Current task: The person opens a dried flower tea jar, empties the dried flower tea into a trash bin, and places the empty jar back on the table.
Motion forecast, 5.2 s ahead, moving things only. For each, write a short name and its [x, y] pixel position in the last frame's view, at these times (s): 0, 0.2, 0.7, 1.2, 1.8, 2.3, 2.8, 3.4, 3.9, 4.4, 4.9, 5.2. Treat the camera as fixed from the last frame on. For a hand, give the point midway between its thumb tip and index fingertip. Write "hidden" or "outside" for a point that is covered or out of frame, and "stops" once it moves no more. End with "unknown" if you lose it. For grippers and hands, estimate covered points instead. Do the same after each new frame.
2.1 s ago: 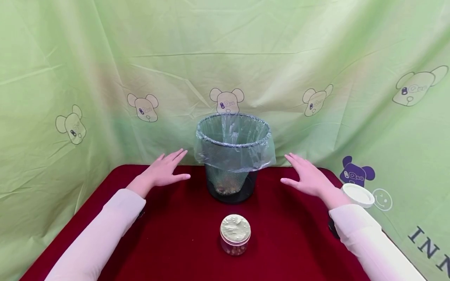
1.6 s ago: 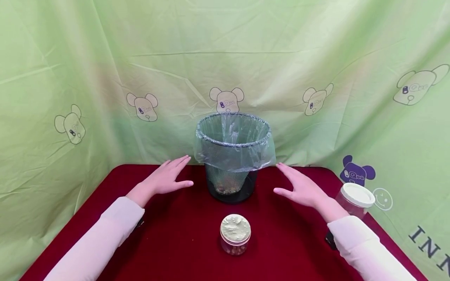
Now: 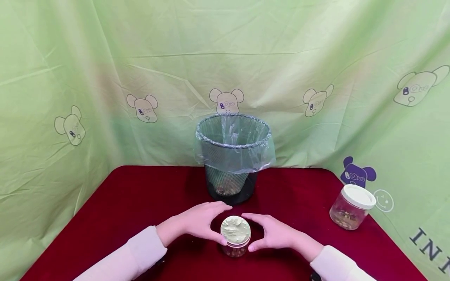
left hand: [234, 225] [237, 230] [239, 236] [238, 232] [239, 232] [241, 232] [241, 233] [234, 230] stops
right hand: [250, 232] [247, 235] [244, 237] stops

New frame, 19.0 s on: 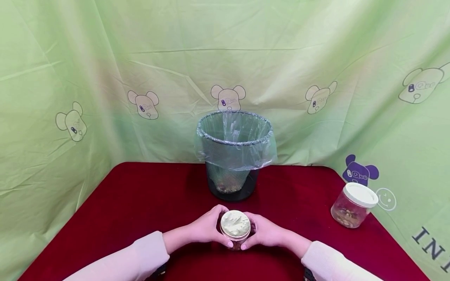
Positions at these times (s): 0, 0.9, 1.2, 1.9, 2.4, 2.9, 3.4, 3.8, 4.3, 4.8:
round silver jar lid: [235, 224] [235, 223] [235, 224] [235, 223] [235, 223] [235, 220] [227, 208] [219, 199] [214, 198] [215, 205]
left hand: [235, 231] [235, 225] [238, 229] [238, 228] [238, 229] [238, 225] [231, 212] [222, 203] [217, 202] [218, 209]

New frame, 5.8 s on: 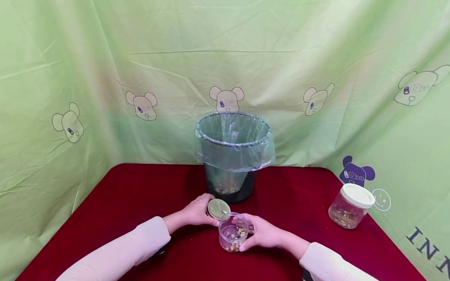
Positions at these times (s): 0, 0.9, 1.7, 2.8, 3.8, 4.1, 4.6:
left hand: [221, 214] [219, 218] [219, 218] [212, 179] [205, 128] [203, 123] [207, 125]

